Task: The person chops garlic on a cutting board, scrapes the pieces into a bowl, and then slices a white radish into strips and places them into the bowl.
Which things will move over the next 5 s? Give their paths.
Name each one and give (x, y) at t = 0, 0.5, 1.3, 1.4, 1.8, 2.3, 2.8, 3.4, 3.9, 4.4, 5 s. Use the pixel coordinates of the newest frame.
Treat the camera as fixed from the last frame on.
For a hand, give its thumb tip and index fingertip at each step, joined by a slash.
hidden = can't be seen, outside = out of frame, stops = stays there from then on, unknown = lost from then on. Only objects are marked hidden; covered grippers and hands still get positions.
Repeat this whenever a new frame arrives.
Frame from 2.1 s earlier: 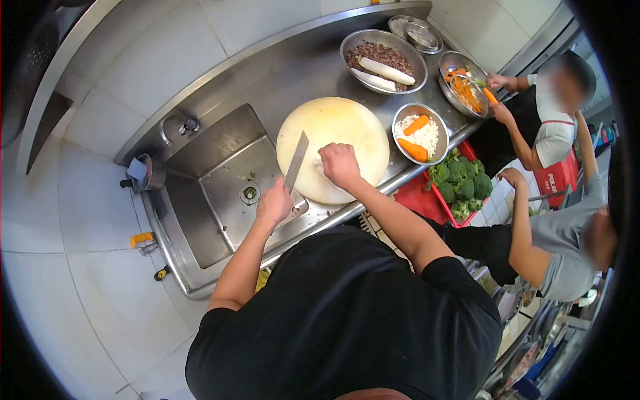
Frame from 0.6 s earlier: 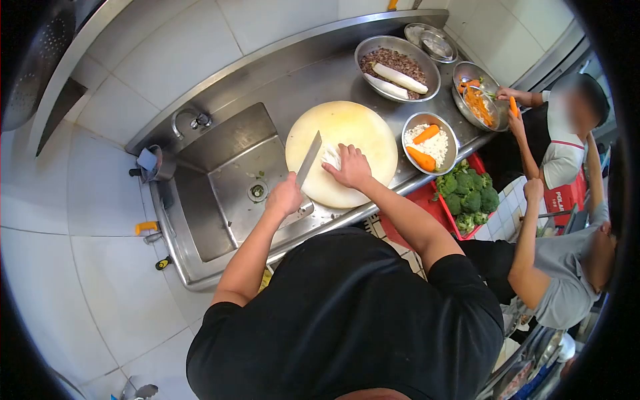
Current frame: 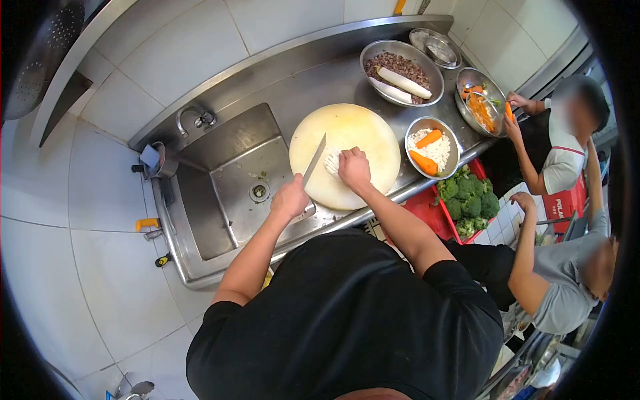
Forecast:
steel cleaver: (314, 161) (317, 161) (316, 166) (317, 167) (316, 167) (315, 167) (313, 165) (325, 178) (327, 173) stops
bunch of cut white vegetable pieces: (334, 163) (332, 165) (336, 174) (336, 174) (336, 173) (335, 176) (334, 174) (333, 175) (337, 178) (339, 180) (342, 182)
left hand: (302, 187)/(298, 182) (303, 192)/(300, 183) (302, 198)/(301, 189) (304, 200)/(302, 191) (302, 199)/(300, 190) (303, 197)/(300, 187) (301, 197)/(298, 186) (315, 209)/(310, 200) (320, 201)/(314, 199) stops
right hand: (341, 156)/(343, 156) (328, 175)/(344, 158) (335, 187)/(348, 160) (335, 186)/(343, 161) (336, 178)/(339, 173) (333, 189)/(345, 163) (335, 185)/(341, 165) (334, 187)/(341, 164) (339, 188)/(344, 164) (341, 191)/(342, 171) (342, 186)/(342, 174)

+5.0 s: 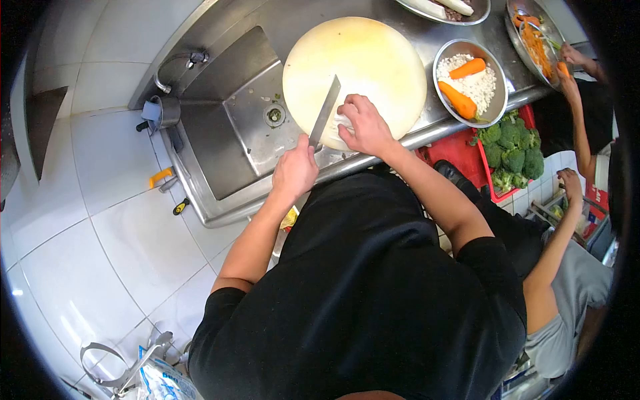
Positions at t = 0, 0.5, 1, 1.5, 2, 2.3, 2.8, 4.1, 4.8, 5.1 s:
steel cleaver: (325, 112) (323, 119) (327, 115) (337, 106) (339, 107) (345, 113) (351, 107) (353, 118) (363, 110) (366, 115)
bunch of cut white vegetable pieces: (343, 122) (339, 126) (343, 127) (342, 126) (346, 126) (349, 127) (353, 126) (362, 127) (369, 127) (372, 127)
left hand: (311, 149)/(305, 144) (310, 155)/(304, 152) (312, 153)/(305, 152) (323, 143)/(316, 138) (325, 143)/(318, 139) (333, 149)/(325, 142) (338, 142)/(331, 137) (339, 152)/(331, 147) (346, 144)/(338, 139) (352, 150)/(344, 145)
right hand: (343, 127)/(342, 111) (344, 136)/(341, 117) (346, 135)/(344, 117) (346, 133)/(344, 116) (349, 131)/(347, 117) (353, 127)/(352, 119) (359, 127)/(358, 119) (362, 135)/(364, 115) (371, 128)/(371, 120) (373, 129)/(374, 121)

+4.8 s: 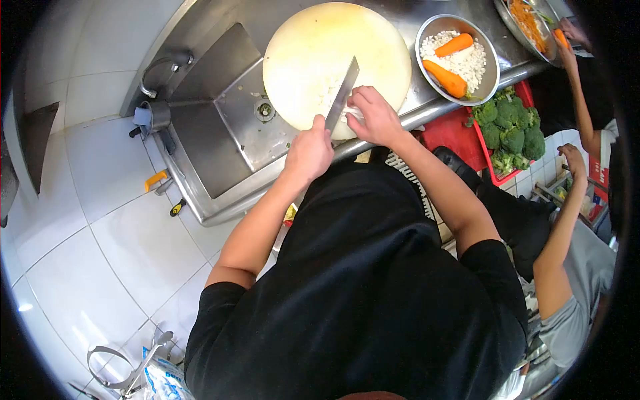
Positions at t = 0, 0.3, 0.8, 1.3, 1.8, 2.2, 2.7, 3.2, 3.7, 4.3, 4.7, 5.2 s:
steel cleaver: (342, 95) (347, 101) (352, 98) (354, 110) (360, 113) (359, 106) (348, 100) (346, 99) (339, 105) (347, 111) (354, 110) (354, 122)
bunch of cut white vegetable pieces: (351, 112) (354, 113) (359, 114) (362, 115) (342, 102) (342, 102) (363, 114) (350, 116) (349, 122) (361, 132) (343, 115) (343, 115)
left hand: (327, 131)/(319, 127) (335, 138)/(327, 133) (338, 135)/(329, 129) (337, 150)/(329, 143) (345, 150)/(336, 145) (340, 141)/(331, 135) (326, 131)/(320, 125) (322, 130)/(317, 123) (313, 136)/(307, 127) (319, 144)/(315, 137) (329, 142)/(323, 136) (327, 153)/(320, 149)
right hand: (353, 113)/(352, 105) (355, 114)/(355, 106) (362, 115)/(362, 107) (368, 114)/(368, 108) (372, 120)/(371, 111) (372, 123)/(370, 112) (361, 127)/(365, 103) (346, 121)/(355, 103) (351, 118)/(354, 108) (364, 123)/(367, 112) (364, 121)/(366, 114) (371, 124)/(370, 118)

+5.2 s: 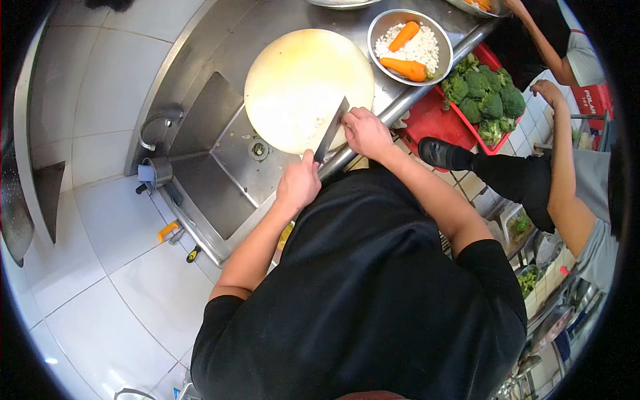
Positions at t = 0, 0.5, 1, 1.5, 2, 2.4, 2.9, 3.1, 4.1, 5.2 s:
steel cleaver: (332, 130) (339, 129) (335, 123) (316, 127) (283, 139) (269, 141) (262, 141) (294, 134) (405, 52) (281, 127)
bunch of cut white vegetable pieces: (316, 122) (316, 122) (316, 122) (316, 122) (316, 122) (316, 122) (273, 120) (277, 115) (418, 33) hidden
left hand: (316, 164)/(309, 162) (323, 162)/(316, 158) (324, 155)/(316, 152) (305, 159)/(298, 158) (277, 161)/(274, 153) (240, 164)/(237, 154) (261, 164)/(265, 166) (296, 157)/(299, 159) (403, 76)/(401, 73) (280, 159)/(279, 151)
right hand: (349, 128)/(347, 124) (358, 126)/(353, 124) (351, 124)/(346, 122) (336, 118)/(330, 117) (285, 127)/(297, 81) (316, 96)/(332, 67) (289, 129)/(302, 86) (284, 129)/(304, 91) (394, 46)/(428, 31) (423, 77)/(432, 60)

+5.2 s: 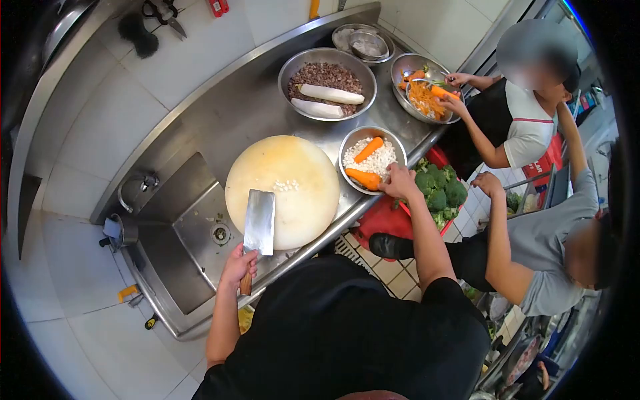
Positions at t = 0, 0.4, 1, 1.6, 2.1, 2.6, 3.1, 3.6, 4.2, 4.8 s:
steel cleaver: (259, 223) (255, 226) (254, 232) (252, 233) (250, 227) (247, 230) (243, 221) (242, 232) (250, 227) (241, 228)
slim peeled carrot: (369, 150) (369, 150) (369, 150) (369, 150) (369, 150) (370, 135) (337, 95) (307, 108) stops
thick peeled carrot: (364, 179) (364, 179) (364, 179) (364, 179) (364, 179) (364, 179) (364, 179) (353, 174) (350, 167) (388, 152)
short peeled carrot: (444, 94) (444, 94) (411, 114) (375, 137) (344, 103) stops
left hand: (257, 251)/(255, 244) (253, 255)/(251, 248) (254, 260)/(252, 254) (255, 262)/(251, 256) (254, 258)/(251, 253) (250, 259)/(247, 254) (245, 252)/(242, 246) (246, 261)/(243, 256) (250, 256)/(248, 250) (244, 257)/(241, 252)
right hand: (380, 187)/(389, 171) (378, 185)/(389, 170) (360, 148)/(358, 138) (364, 140)/(373, 133) (374, 134)/(371, 133) (371, 144)/(366, 131) (348, 97)/(355, 77) (359, 182)/(367, 172) (351, 177)/(359, 168) (396, 140)/(391, 141)

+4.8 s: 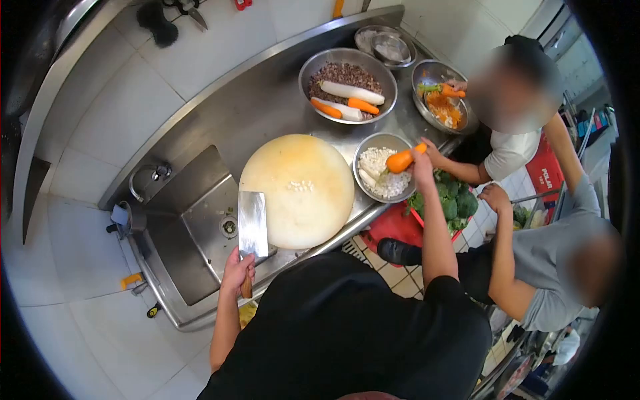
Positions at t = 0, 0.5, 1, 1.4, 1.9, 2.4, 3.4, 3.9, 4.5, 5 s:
steel cleaver: (253, 225) (255, 223) (261, 221) (262, 228) (278, 218) (259, 229) (269, 225) (254, 209) (275, 210) (272, 219)
thick peeled carrot: (404, 159) (407, 157) (359, 100) (333, 97) stops
small white radish piece: (367, 178) (367, 178) (367, 178) (367, 178) (369, 169) (372, 159) (375, 157) (366, 163) (322, 165) (322, 165)
left hand: (253, 254)/(251, 249) (255, 253)/(252, 248) (262, 251)/(259, 246) (261, 258)/(261, 257) (272, 246)/(270, 246) (255, 257)/(254, 255) (262, 252)/(261, 253) (250, 239)/(247, 239) (259, 238)/(257, 236) (269, 241)/(271, 244)
right hand: (413, 148)/(408, 148) (406, 142)/(404, 146) (351, 103)/(360, 95) (373, 175)/(373, 165) (361, 174)/(362, 172) (376, 166)/(378, 152) (376, 157)/(381, 150) (373, 157)/(379, 155) (313, 190)/(324, 174) (284, 204)/(291, 189)

